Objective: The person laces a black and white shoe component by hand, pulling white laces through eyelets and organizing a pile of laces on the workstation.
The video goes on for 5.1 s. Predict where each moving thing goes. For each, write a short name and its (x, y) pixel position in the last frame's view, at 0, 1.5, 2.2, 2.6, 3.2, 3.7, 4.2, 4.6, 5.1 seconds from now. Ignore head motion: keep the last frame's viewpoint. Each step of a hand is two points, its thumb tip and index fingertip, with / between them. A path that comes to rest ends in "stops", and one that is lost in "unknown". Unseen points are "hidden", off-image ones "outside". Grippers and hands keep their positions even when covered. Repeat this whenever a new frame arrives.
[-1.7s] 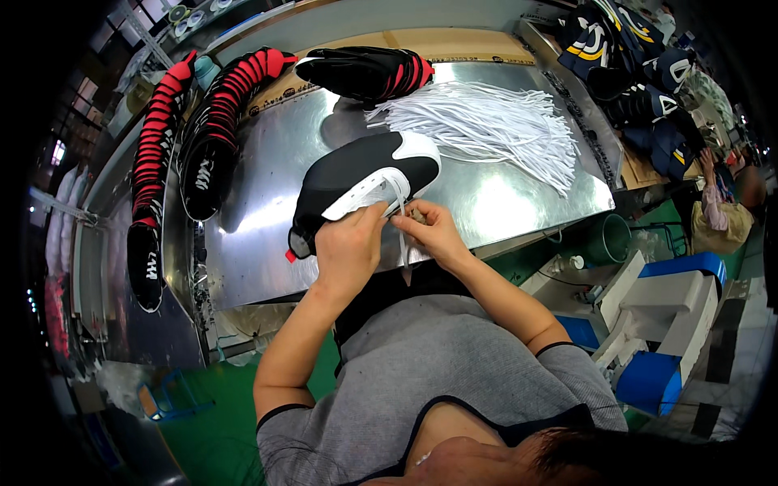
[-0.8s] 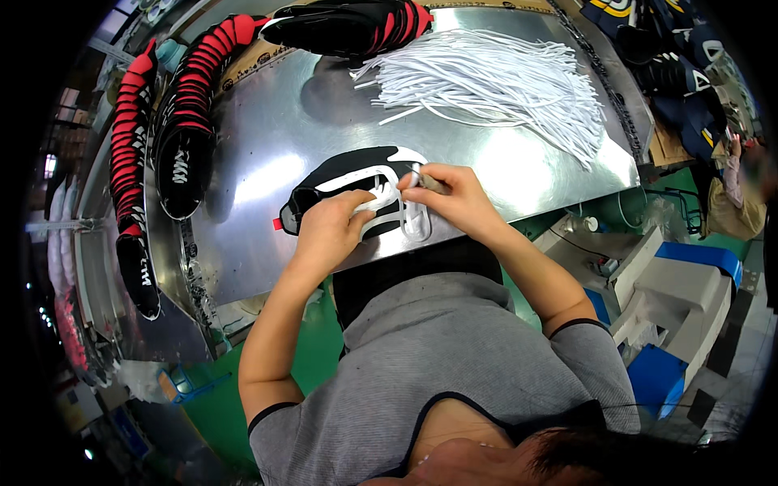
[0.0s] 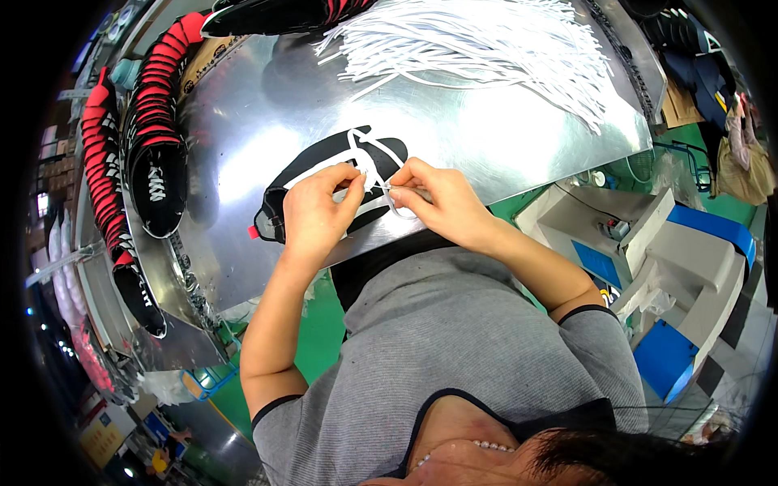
black and white shoe upper: (331, 180) (346, 163) (338, 192) (351, 167) (331, 150) (332, 168) (335, 165) (341, 164) (345, 164)
white shoelace: (379, 176) (379, 199) (378, 217) (267, 190) (362, 146) (367, 164) (371, 188) (382, 182) (384, 186)
small lacing awl: (413, 192) hidden (416, 147) (449, 129) (404, 133) (389, 126) (386, 158) (401, 158) hidden
left hand: (363, 179)/(356, 181) (371, 181)/(377, 180) (349, 191)/(353, 186) (181, 225)/(181, 225) (339, 139)/(340, 133) (340, 137)/(356, 159) (359, 161)/(357, 159) (363, 164)/(358, 161) (366, 168)/(367, 161)
right hand: (393, 194)/(398, 190) (392, 153)/(395, 116) (387, 170)/(393, 145) (413, 143)/(422, 121) (382, 139)/(377, 122) (367, 142)/(368, 122) (371, 168)/(378, 136) (392, 164)/(395, 161) (389, 154)/(393, 146)

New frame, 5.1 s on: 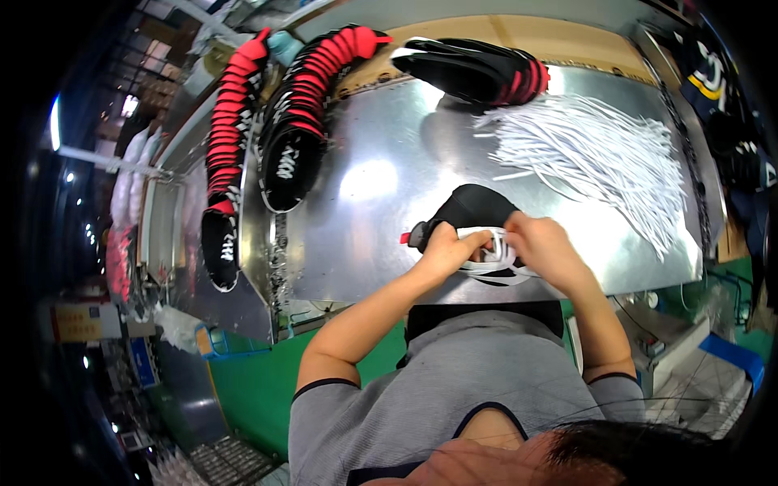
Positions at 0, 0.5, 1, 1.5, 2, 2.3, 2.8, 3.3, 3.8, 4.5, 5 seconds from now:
black and white shoe upper: (472, 228) (466, 220) (471, 224) (479, 222) (474, 219) (485, 228) (477, 241) (469, 248) (476, 248) stops
white shoelace: (496, 258) (494, 238) (490, 231) (494, 241) (488, 230) (489, 251) (502, 256) (488, 260) (493, 256) (498, 259) (490, 259)
small lacing awl: hidden hidden hidden hidden hidden (495, 245) (513, 229) (497, 227) (511, 241) (524, 253) (533, 262)
left hand: (488, 238)/(489, 233) (492, 229)/(491, 222) (458, 260)/(454, 254) (478, 249)/(472, 238) (480, 254)/(476, 242) (482, 263)/(478, 259) (482, 271)/(479, 266) (483, 244)/(463, 215) (480, 244)/(468, 217) (472, 249)/(468, 217) (473, 272)/(469, 237)
right hand: (508, 234)/(513, 229) (507, 204)/(505, 198) (507, 195)/(507, 188) (501, 263)/(505, 258) (490, 250)/(496, 244) (494, 252)/(498, 241) (501, 238)/(499, 222) (483, 233)/(482, 231) (501, 244)/(504, 240) (511, 240)/(512, 236) (515, 270)/(528, 255)

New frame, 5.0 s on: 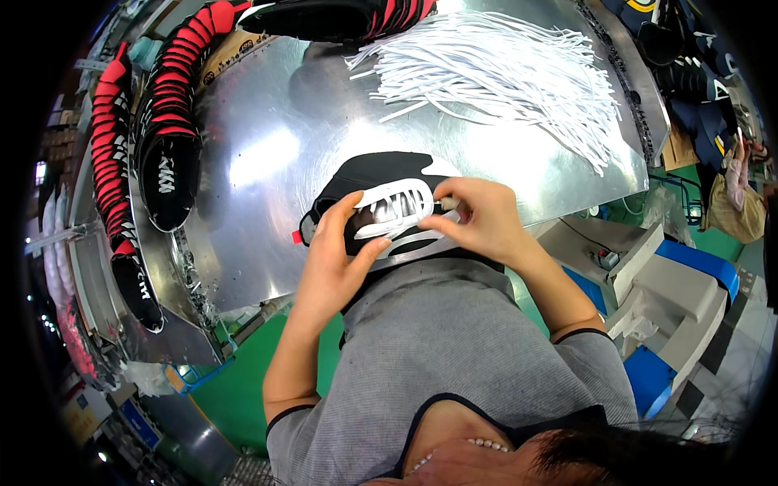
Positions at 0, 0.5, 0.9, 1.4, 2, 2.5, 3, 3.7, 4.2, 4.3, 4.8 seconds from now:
black and white shoe upper: (379, 204) (374, 163) (376, 160) (380, 151) (376, 175) (384, 172) (379, 174) (379, 193) (379, 188) (382, 191) (403, 193)
white shoelace: (395, 211) (391, 169) (405, 184) (413, 179) (410, 179) (413, 171) (410, 179) (400, 209) (410, 207) (413, 209) (433, 208)
small lacing awl: (447, 203) (454, 261) (439, 193) (441, 240) (439, 162) (456, 207) hidden hidden (418, 170) (422, 173) (609, 55)
left hand: (378, 231)/(364, 193) (385, 196)/(384, 184) (398, 210)/(403, 197) (392, 200)/(399, 181) (407, 203)/(391, 188) (408, 199)/(392, 192) (412, 204)/(400, 198) (396, 216)/(396, 213) (406, 220)/(402, 215) (409, 222)/(405, 217) (416, 228)/(412, 223)
right hand: (427, 216)/(440, 196) (435, 262)/(440, 255) (414, 198)/(414, 197) (420, 247)/(418, 242) (418, 166)/(420, 157) (435, 203)/(440, 197) (429, 205)/(438, 200) (414, 203)/(404, 189) (406, 187)/(400, 178) (409, 187)/(403, 178) (581, 65)/(575, 48)

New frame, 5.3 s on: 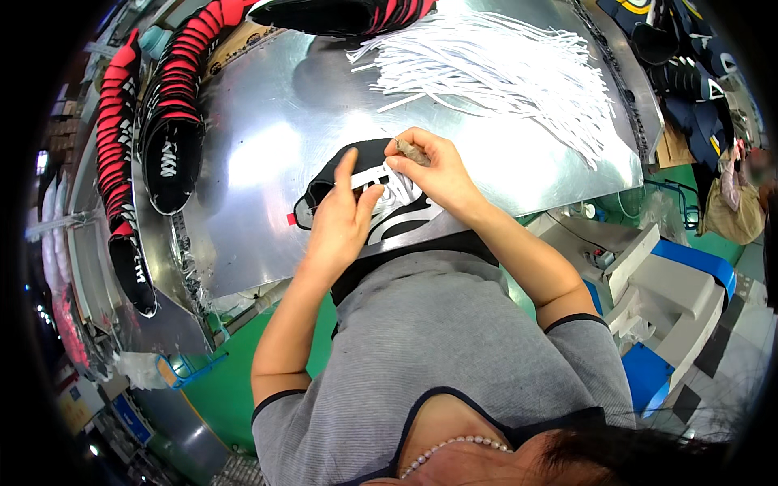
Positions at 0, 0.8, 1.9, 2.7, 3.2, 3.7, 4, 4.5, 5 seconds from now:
black and white shoe upper: (371, 192) (367, 194) (359, 185) (372, 186) (372, 190) (379, 166) (373, 171) (370, 171) (365, 169)
white shoelace: (395, 190) (390, 197) (382, 200) (398, 194) (386, 213) (391, 174) (388, 183) (386, 179) (382, 172)
small lacing awl: (412, 152) hidden hidden (411, 154) (395, 193) (418, 201) (430, 205) (416, 197) (421, 205)
left hand: (382, 187)/(353, 153) (386, 193)/(364, 170) (379, 196)/(370, 164) (386, 211)/(374, 173) (379, 186)/(372, 158) (370, 186)/(370, 161) (370, 218)/(366, 181) (380, 212)/(370, 191) (386, 199)/(370, 186)
right hand: (389, 164)/(390, 158) (408, 185)/(415, 180) (383, 187)/(389, 178) (398, 158)/(398, 146) (397, 195)/(388, 186) (398, 216)/(383, 201) (405, 210)/(399, 195) (394, 200)/(395, 201) (401, 205)/(408, 197)

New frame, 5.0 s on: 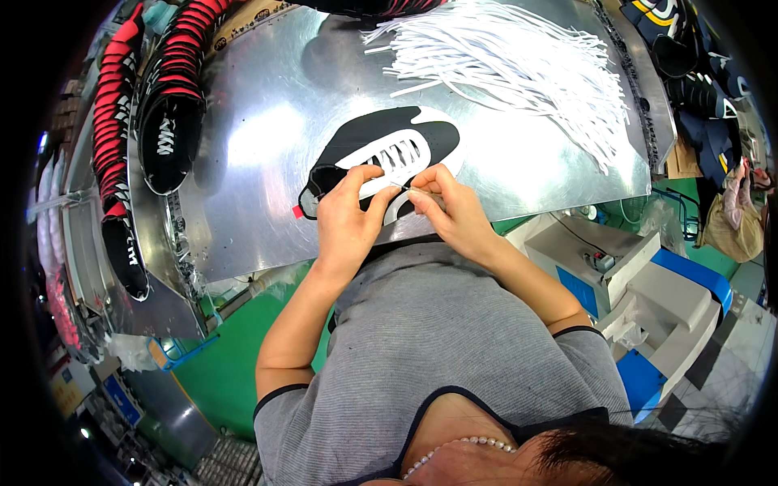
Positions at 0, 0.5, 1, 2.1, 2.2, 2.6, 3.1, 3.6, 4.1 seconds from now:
black and white shoe upper: (379, 156) (384, 155) (393, 173) (182, 202) (176, 200) (174, 168) stops
white shoelace: (397, 160) (400, 163) (419, 172) hidden hidden (168, 170) (167, 162) stops
small lacing awl: (430, 197) (443, 174) (456, 151) (432, 91) (436, 89) (399, 131) (387, 182) (413, 179) (448, 205)
black and white shoe upper: (346, 5) (346, 5) (346, 5) (346, 5) (346, 5) (346, 5) outside (303, 40) (293, 46)
white shoelace: hidden hidden hidden (416, 93) (424, 103) (437, 103) (367, 193) (363, 194) (352, 208)
small stack of black and red shoe uppers: hidden hidden hidden outside outside outside outside (305, 42) (305, 42)
left hand: (394, 188)/(378, 173) (396, 204)/(393, 184) (403, 208)/(403, 191) (209, 207)/(198, 177) (210, 172)/(205, 172) (207, 110)/(195, 115) outside (256, 118)/(228, 102) (243, 80)/(233, 80)
right hand: (410, 196)/(417, 187) (409, 194)/(418, 192) (451, 156)/(445, 146) (430, 104)/(430, 87) (431, 102)/(434, 88) (394, 140)/(400, 130) (381, 213)/(366, 183) (401, 199)/(381, 178) (442, 217)/(427, 198)

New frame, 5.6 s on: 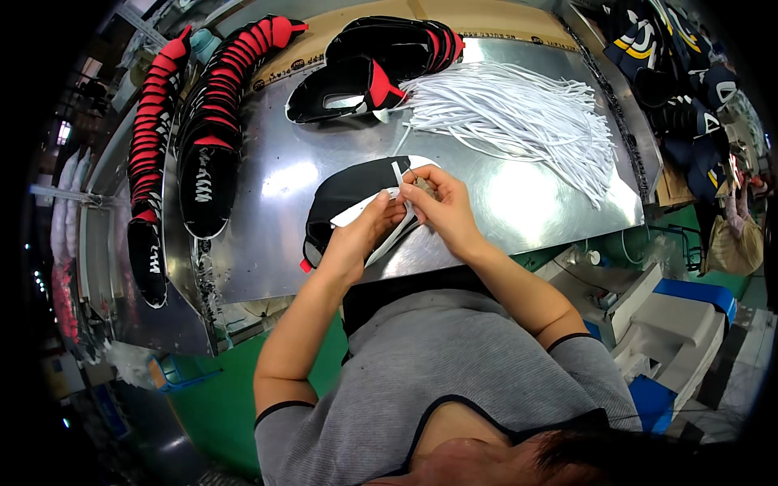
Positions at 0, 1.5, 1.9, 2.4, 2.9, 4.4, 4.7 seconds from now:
small lacing awl: (423, 185) (431, 208) (438, 192) (447, 173) (421, 212) (469, 191) (455, 192)
black and white shoe upper: (362, 207) (376, 235) (371, 222) (370, 204) (363, 189) (371, 208) (385, 222)
white shoelace: (402, 188) (428, 247) (415, 253) (411, 241) (398, 205) (446, 209) (433, 201)
left hand: (381, 192)/(399, 199) (412, 228)/(410, 209) (385, 233)/(394, 224) (372, 216)/(374, 208) (379, 227)/(375, 217) (385, 237)/(381, 220) (407, 247)/(409, 231)
right hand: (405, 187)/(402, 186) (420, 221)/(426, 207) (450, 211)/(449, 194) (411, 184)/(424, 161) (399, 219)/(400, 217) (448, 199)/(441, 192) (430, 200)/(424, 192)

